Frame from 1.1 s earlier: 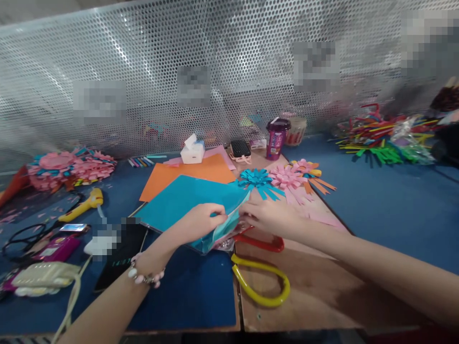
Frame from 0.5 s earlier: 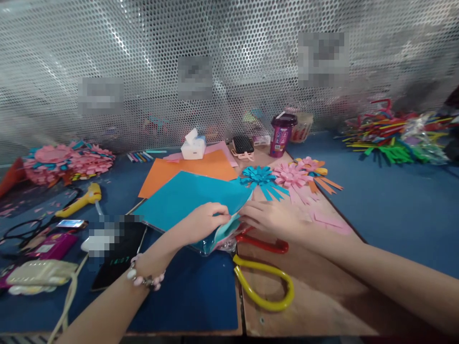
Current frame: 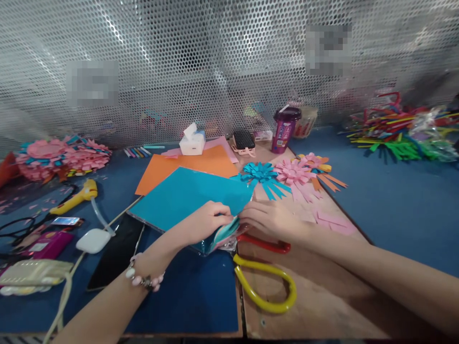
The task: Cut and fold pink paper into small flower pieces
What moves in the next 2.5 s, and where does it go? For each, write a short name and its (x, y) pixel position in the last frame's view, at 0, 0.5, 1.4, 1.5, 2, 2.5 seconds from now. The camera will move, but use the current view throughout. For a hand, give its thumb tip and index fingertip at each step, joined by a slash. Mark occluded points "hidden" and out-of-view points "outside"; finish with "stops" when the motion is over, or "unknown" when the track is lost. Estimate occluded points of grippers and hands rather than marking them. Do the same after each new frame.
left hand: (234, 217)/(230, 230) (235, 219)/(231, 228) (234, 220)/(232, 231) (234, 220)/(231, 230) (234, 209)/(243, 193) (239, 218)/(248, 199)
right hand: (246, 219)/(241, 220) (243, 221)/(240, 220) (241, 224)/(241, 224) (240, 225)/(241, 226) (247, 215)/(242, 214) (254, 196)/(244, 200)

